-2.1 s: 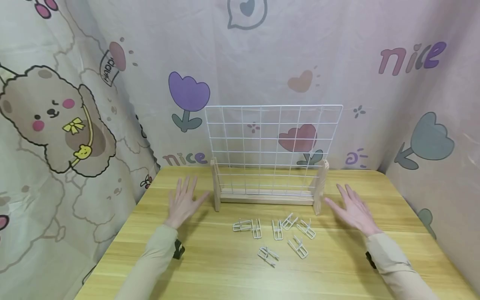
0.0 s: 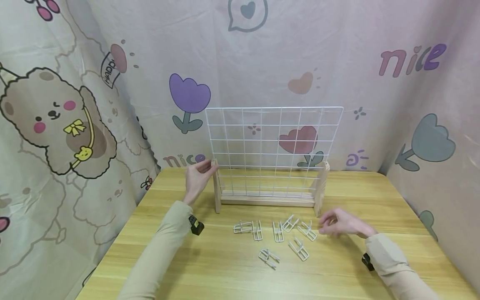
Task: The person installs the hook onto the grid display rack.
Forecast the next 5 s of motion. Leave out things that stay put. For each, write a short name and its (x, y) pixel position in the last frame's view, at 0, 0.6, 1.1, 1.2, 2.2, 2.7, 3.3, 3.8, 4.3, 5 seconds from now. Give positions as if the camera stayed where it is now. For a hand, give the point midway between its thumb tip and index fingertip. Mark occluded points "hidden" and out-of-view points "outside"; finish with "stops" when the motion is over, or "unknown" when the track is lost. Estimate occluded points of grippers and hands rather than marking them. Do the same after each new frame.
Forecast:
white wire hook: (307, 231) (307, 231) (307, 231) (307, 231) (308, 230) (308, 231) (309, 232) (310, 232) (308, 222) (309, 196)
right hand: (317, 231) (312, 236) (310, 237) (310, 237) (309, 239) (309, 240) (311, 241) (311, 241) (309, 230) (310, 203)

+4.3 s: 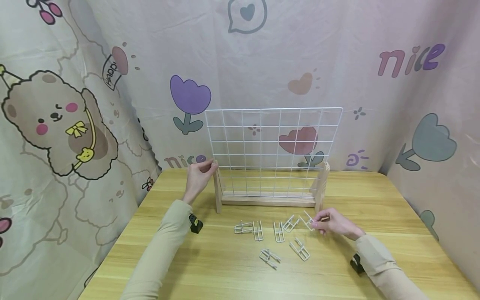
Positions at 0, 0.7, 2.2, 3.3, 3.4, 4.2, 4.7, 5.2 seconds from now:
white wire hook: (309, 222) (309, 196) (323, 146) (328, 131) (328, 131) (326, 136) stops
right hand: (310, 230) (310, 203) (320, 153) (326, 138) (325, 138) (322, 143) stops

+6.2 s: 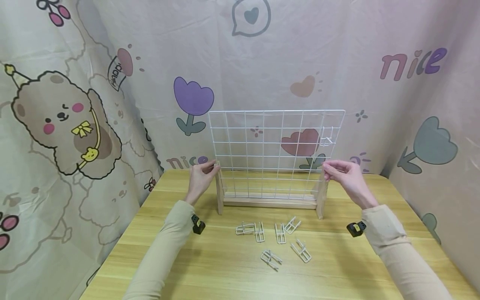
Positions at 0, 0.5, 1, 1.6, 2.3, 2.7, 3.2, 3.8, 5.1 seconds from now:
right hand: (319, 168) (315, 185) (308, 208) (308, 231) (308, 250) (308, 254) (308, 255) (306, 257) (305, 258)

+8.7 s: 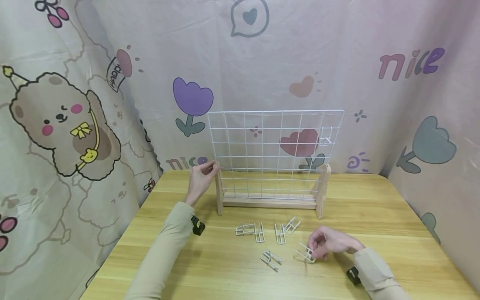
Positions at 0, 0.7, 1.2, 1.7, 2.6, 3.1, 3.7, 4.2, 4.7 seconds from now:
white wire hook: (305, 254) (305, 242) (306, 226) (308, 203) (306, 177) (304, 166) (302, 152) (300, 144) (297, 137)
right hand: (311, 259) (310, 249) (309, 234) (308, 211) (305, 185) (301, 174) (299, 159) (298, 149) (294, 142)

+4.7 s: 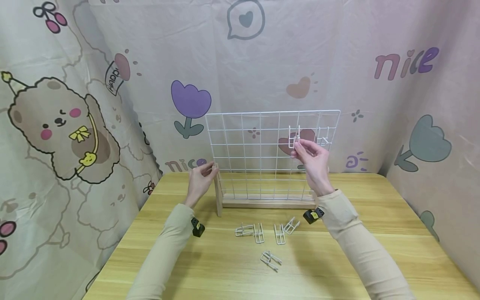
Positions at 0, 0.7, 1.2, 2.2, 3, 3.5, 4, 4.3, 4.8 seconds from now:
right hand: (291, 142) (288, 138) (289, 139) (289, 144) (289, 148) (290, 150) (290, 156) (290, 163) (290, 185)

